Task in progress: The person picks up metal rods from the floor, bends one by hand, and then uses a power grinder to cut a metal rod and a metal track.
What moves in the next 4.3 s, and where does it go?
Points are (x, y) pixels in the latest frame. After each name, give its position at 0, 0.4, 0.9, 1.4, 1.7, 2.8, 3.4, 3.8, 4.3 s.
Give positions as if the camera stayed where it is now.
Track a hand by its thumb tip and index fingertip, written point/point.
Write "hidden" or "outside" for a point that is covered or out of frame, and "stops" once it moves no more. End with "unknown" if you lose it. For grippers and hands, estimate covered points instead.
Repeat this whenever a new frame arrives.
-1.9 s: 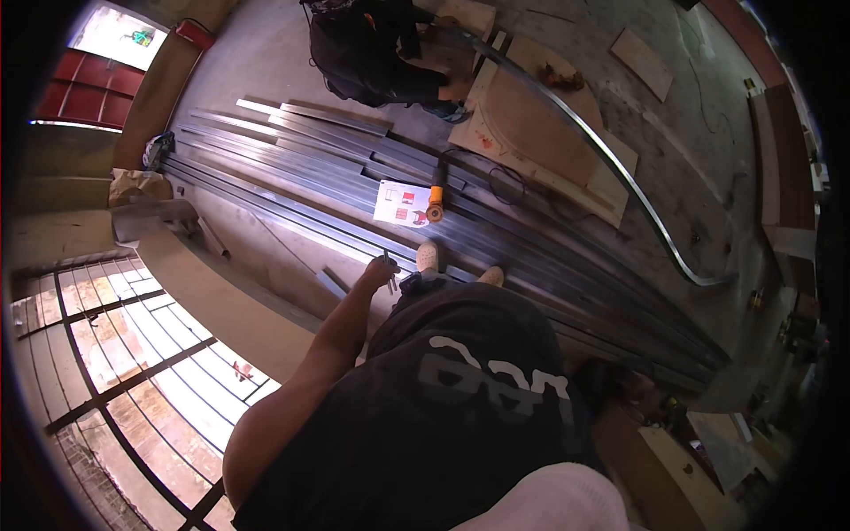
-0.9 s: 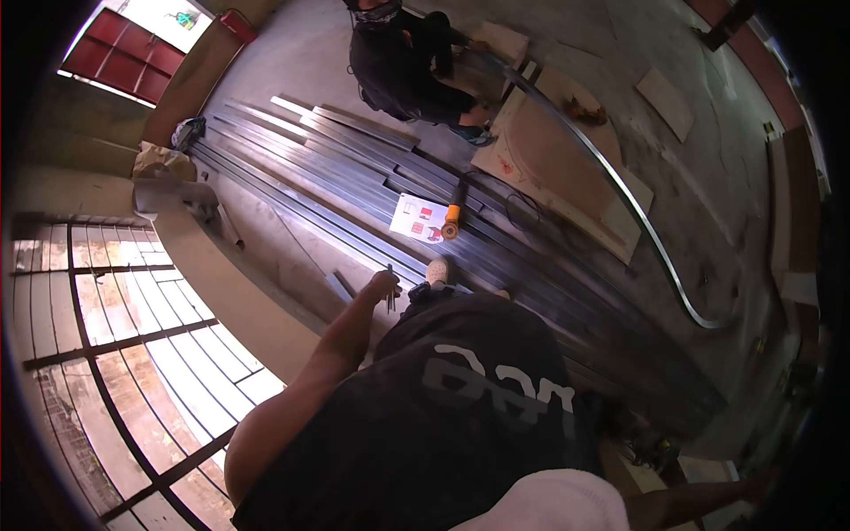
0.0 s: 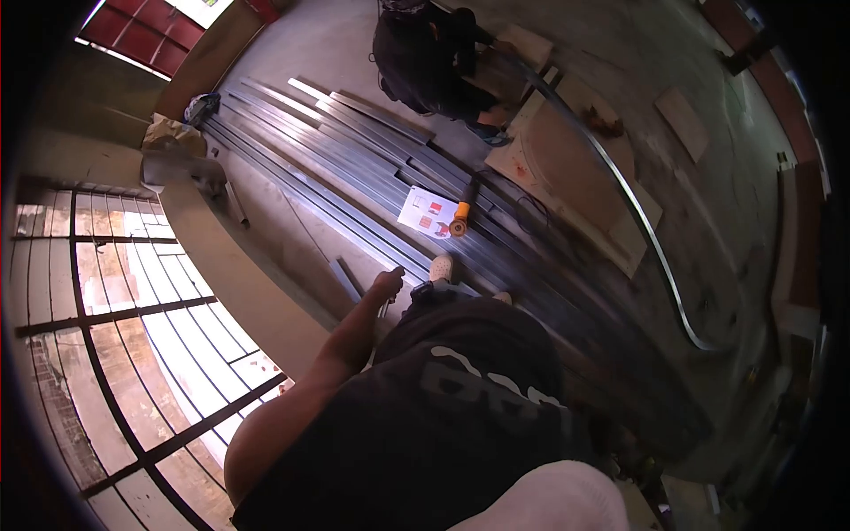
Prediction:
bunch of short metal rods: (390, 292) (387, 280) (403, 262) (386, 264) (387, 261) (411, 410) (408, 387) (393, 390) (447, 369)
left hand: (403, 269)/(400, 284) (404, 254)/(399, 276) (429, 242)/(422, 254) (407, 254)/(403, 257) (411, 244)/(400, 252) (405, 389)/(408, 392) (402, 367)/(408, 375) (379, 367)/(386, 370) (440, 349)/(453, 367)
right hand: (567, 365)/(578, 360) (560, 368)/(569, 363) (530, 395)/(532, 395) (542, 362)/(537, 366) (545, 353)/(543, 359) (576, 268)/(578, 270) (517, 254)/(521, 244) (477, 229)/(483, 221) (480, 219)/(484, 218)

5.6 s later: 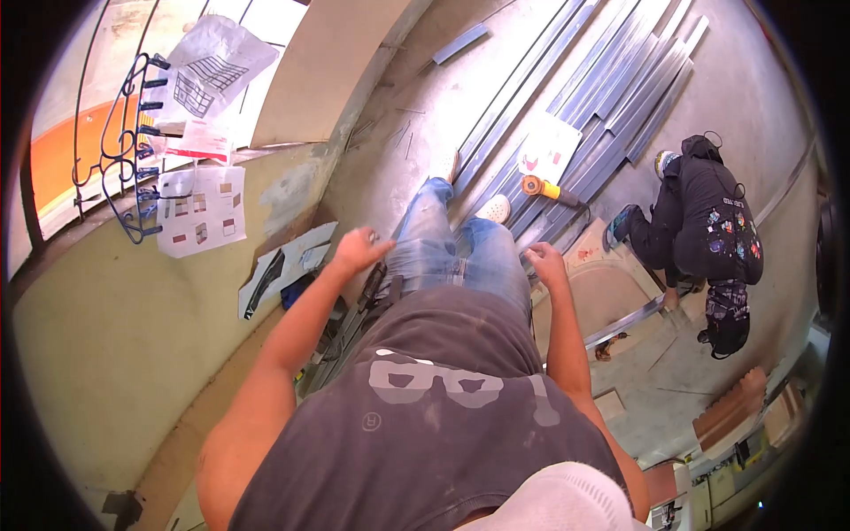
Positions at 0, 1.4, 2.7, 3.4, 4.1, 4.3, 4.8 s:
long thin metal rod: hidden hidden (430, 61) (431, 63) (445, 41) (458, 48) (468, 60)
bunch of short metal rods: (373, 239) (318, 170) (400, 86) (410, 83) (410, 64) (428, 69) (442, 86)
left hand: (392, 243)/(373, 241) (336, 168)/(328, 187) (402, 90)/(399, 91) (409, 89)/(406, 83) (413, 70)/(410, 73) (434, 75)/(432, 78) (450, 82)/(441, 82)
right hand: (530, 250)/(536, 246) (476, 203)/(480, 203) (487, 95)/(499, 84) (486, 98)/(497, 82) (485, 99)/(496, 84) (491, 96)/(500, 88) (565, 196)/(573, 188)

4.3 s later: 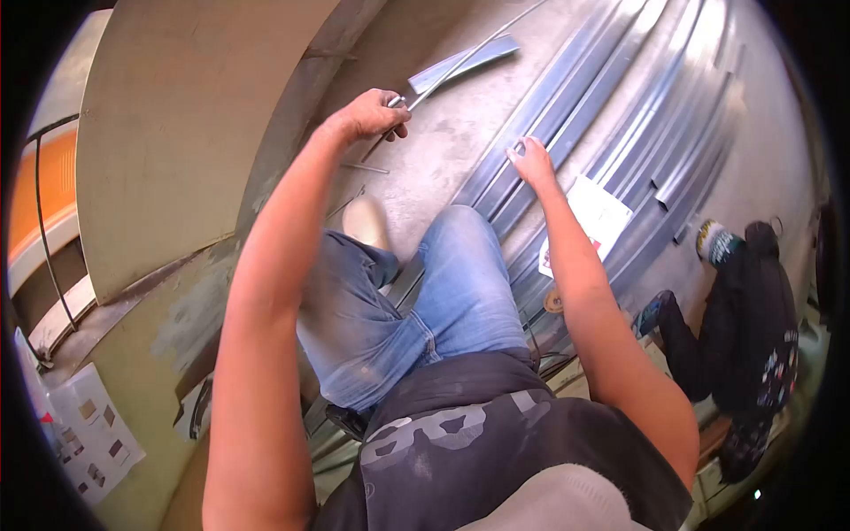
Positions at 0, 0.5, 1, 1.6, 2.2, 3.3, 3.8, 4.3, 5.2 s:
yellow angle grinder: (552, 303) (552, 303) (570, 298) (553, 231) (527, 193) (438, 190) (486, 169) (492, 130) (474, 130)
long thin metal rod: (467, 57) (490, 84) (495, 93) (498, 100) (513, 44) (527, 43) stops
bunch of short metal rods: (394, 105) (416, 139) (438, 170) (364, 182) (357, 130) (413, 239) (399, 187) (356, 178) (356, 178)
left hand: (407, 115)/(403, 122) (449, 148)/(425, 141) (464, 181)/(444, 174) (400, 159)/(397, 156) (380, 97)/(382, 95) (440, 199)/(445, 190) (422, 176)/(423, 163) (466, 133)/(488, 151) (462, 160)/(465, 166)
right hand: (509, 148)/(523, 134) (604, 317)/(617, 304) (571, 303)/(580, 288) (542, 250)/(561, 228) (517, 209)/(536, 197) (451, 204)/(438, 184) (495, 164)/(480, 159) (501, 123)/(484, 125) (453, 147)/(464, 147)

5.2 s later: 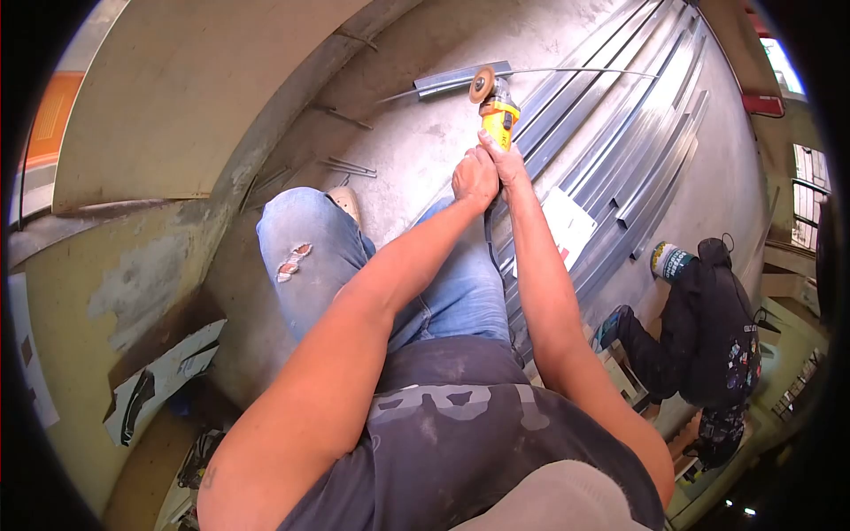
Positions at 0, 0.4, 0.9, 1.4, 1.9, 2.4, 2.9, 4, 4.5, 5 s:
yellow angle grinder: (497, 125) (521, 134) (530, 121) (556, 114) (554, 131) (551, 139) (545, 141) (520, 120) (513, 116) (491, 110)
long thin metal rod: (534, 70) (534, 70) (532, 63) (529, 53) (505, 60) (527, 58) (518, 63) (514, 72) (499, 68) (500, 71)
short metal track piece: (460, 80) (460, 80) (460, 80) (466, 74) (389, 100) (399, 100) (395, 97) (386, 96) (397, 93) (395, 99)
left hand: (483, 148)/(478, 159) (407, 104)/(403, 99) (396, 91)/(398, 88) (446, 82)/(439, 69) (362, 91)/(358, 73) (404, 88)/(393, 79) (399, 103)/(401, 84) (412, 104)/(411, 111) (395, 98)/(397, 104) (389, 102)/(384, 104)
right hand: (480, 134)/(484, 139) (507, 145)/(516, 142) (520, 134)/(528, 132) (543, 123)/(552, 123) (541, 142)/(549, 140) (536, 149)/(545, 145) (530, 151)/(540, 147) (511, 136)/(524, 127) (504, 133)/(516, 122) (482, 127)/(498, 118)

